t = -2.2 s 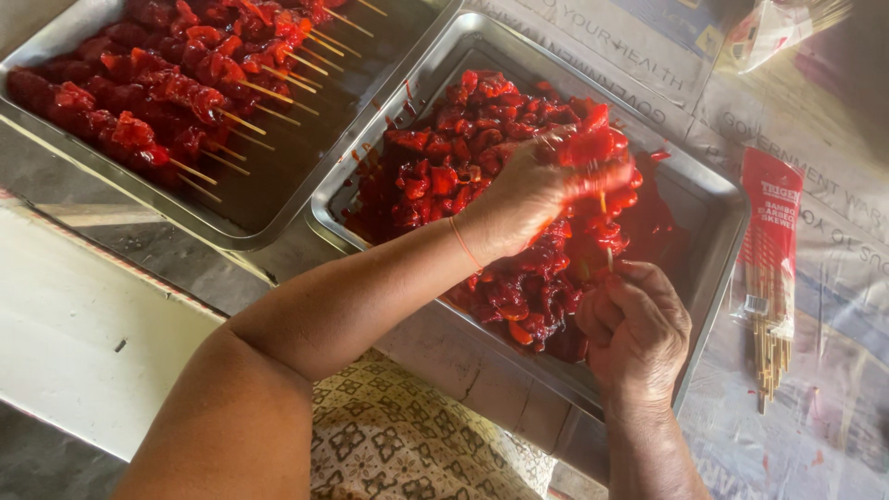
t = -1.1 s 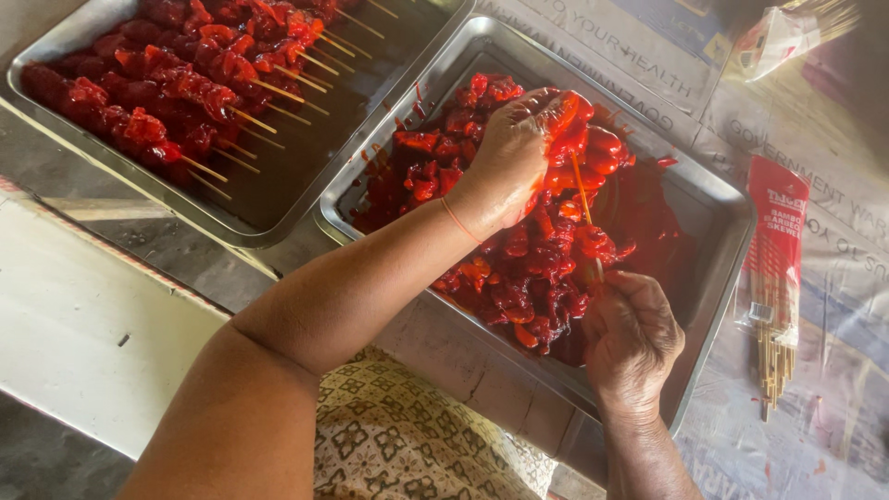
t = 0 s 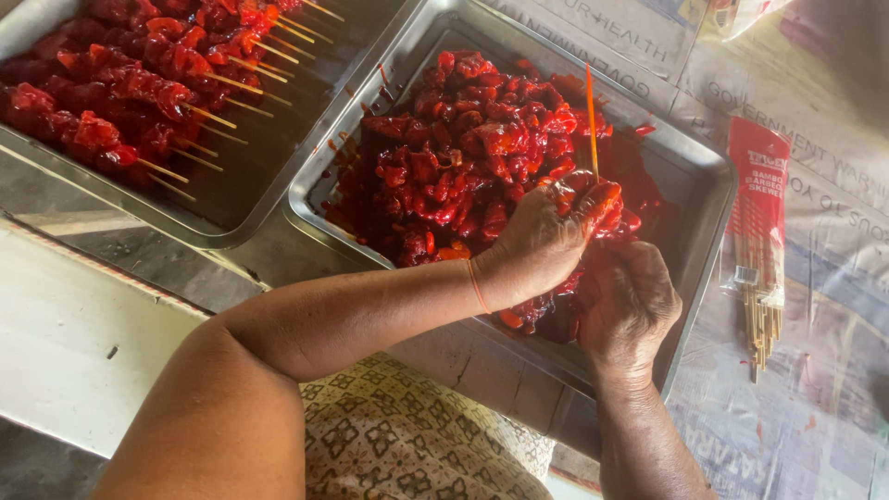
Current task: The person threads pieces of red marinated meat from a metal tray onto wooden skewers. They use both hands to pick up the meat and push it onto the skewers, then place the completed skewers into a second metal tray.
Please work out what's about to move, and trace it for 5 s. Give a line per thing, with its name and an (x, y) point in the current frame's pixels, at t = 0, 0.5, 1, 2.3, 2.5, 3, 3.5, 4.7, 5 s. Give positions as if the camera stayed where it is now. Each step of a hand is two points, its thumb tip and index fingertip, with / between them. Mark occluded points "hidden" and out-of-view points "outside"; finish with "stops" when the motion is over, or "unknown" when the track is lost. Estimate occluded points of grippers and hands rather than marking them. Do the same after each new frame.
wooden skewer with red meat: (596, 181) (699, 168) (692, 170) (705, 169) (680, 182) (676, 179) (679, 178) (566, 199) (565, 202)
red marinated meat piece: hidden hidden hidden hidden hidden hidden (488, 123) (521, 85) (529, 88)
left hand: (593, 218)/(622, 185) (512, 149)/(520, 148) (516, 149)/(511, 151) (540, 176)/(535, 183) (533, 112)/(548, 117) (475, 107)/(472, 112) (484, 135)/(473, 149) (526, 65)/(522, 46) (531, 66)/(538, 38)
right hand: (608, 256)/(608, 246) (698, 240)/(700, 233) (697, 243)/(698, 239) (699, 248)/(709, 242) (682, 251)/(698, 251) (678, 250)/(688, 245) (681, 250)/(691, 244) (605, 266)/(596, 260) (603, 269)/(595, 262)

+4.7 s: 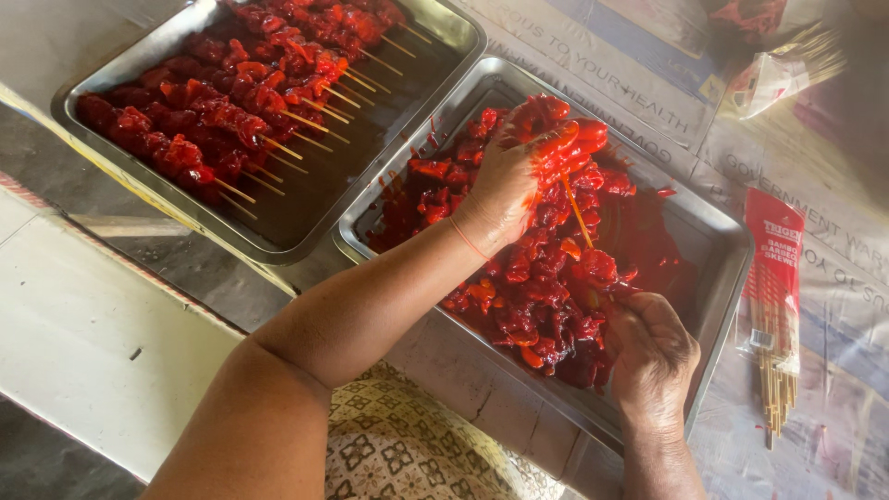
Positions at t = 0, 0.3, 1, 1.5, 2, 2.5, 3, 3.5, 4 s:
wooden skewer with red meat: (589, 247) (588, 250) (598, 248) (607, 247) (605, 250) (600, 248) (602, 247) (612, 245) (611, 248)
red marinated meat piece: (558, 146) (565, 148) (586, 165) (577, 160) (582, 164) (576, 159) (584, 164) (602, 183) (584, 169)
left hand: (566, 130)/(562, 114) (569, 131)/(576, 109) (593, 144)/(608, 132) (557, 99)/(590, 121) (583, 132)/(595, 120) (575, 121)/(586, 108) (580, 141)/(592, 119) (603, 168)/(619, 155) (568, 122)/(596, 138)
right hand: (622, 312)/(614, 306) (620, 315)/(613, 307) (619, 311)/(616, 302) (631, 313)/(626, 301) (627, 312)/(625, 304) (629, 314)/(626, 307) (630, 311)/(625, 305) (630, 306)/(629, 303) (634, 309)/(633, 304)

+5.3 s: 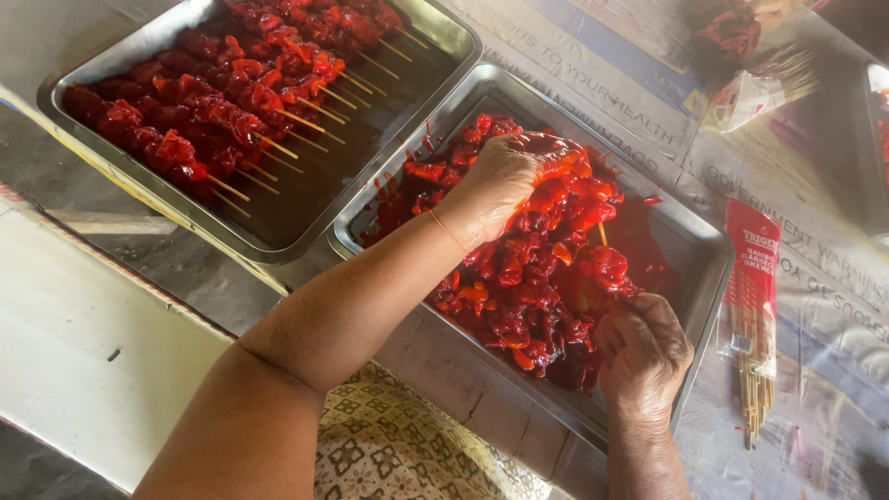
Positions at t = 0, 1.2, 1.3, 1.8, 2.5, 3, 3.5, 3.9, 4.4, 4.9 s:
wooden skewer with red meat: (604, 251) (603, 252) (602, 250) (591, 250) (603, 253) (596, 243) (734, 240) (738, 243) (739, 249) (682, 242)
red marinated meat piece: (572, 181) (580, 179) (577, 177) (571, 184) (604, 237) (595, 233) (737, 228) (742, 230) (742, 235) (682, 231)
left hand: (566, 154)/(578, 147) (574, 163)/(599, 142) (570, 147)/(598, 144) (564, 153)/(594, 149) (604, 209)/(627, 211) (607, 231)/(620, 221) (589, 182)/(593, 182) (589, 192)/(587, 186) (599, 217)/(596, 214) (554, 144)/(573, 119)
right hand: (622, 307)/(623, 307) (625, 308)/(620, 306) (622, 308)/(616, 306) (613, 311)/(607, 304) (616, 311)/(614, 304) (621, 303)/(616, 294) (725, 305)/(729, 305) (733, 308)/(735, 306) (730, 309)/(735, 309) (687, 308)/(692, 307)

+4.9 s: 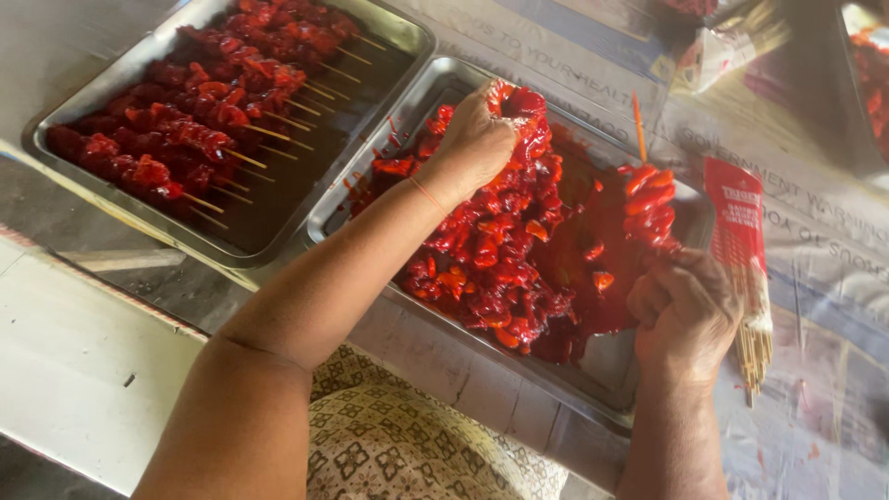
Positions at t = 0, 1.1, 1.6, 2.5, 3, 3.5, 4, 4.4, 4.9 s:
wooden skewer with red meat: (649, 201) (575, 220) (577, 224) (576, 225) (575, 225) (579, 222) (572, 222) stops
red marinated meat piece: (647, 190) (574, 217) (575, 216) (573, 218) (573, 220) (576, 217) (569, 215) stops
red marinated meat piece: (521, 106) (506, 114) (532, 153) (504, 120) (510, 123) (520, 125) (518, 123) (525, 131) (536, 138)
left hand: (514, 123)/(530, 96) (515, 134)/(520, 102) (547, 173)/(544, 134) (516, 128)/(519, 102) (521, 134)/(521, 111) (528, 133)/(529, 108) (525, 118)/(536, 108) (522, 125)/(533, 110) (527, 134)/(541, 110)
right hand: (663, 267)/(666, 265) (616, 280)/(609, 272) (616, 277)/(609, 270) (620, 283)/(612, 274) (620, 280)/(611, 269) (618, 278)/(609, 265) (615, 278)/(608, 268) (610, 279)/(603, 268) (604, 280)/(595, 268)

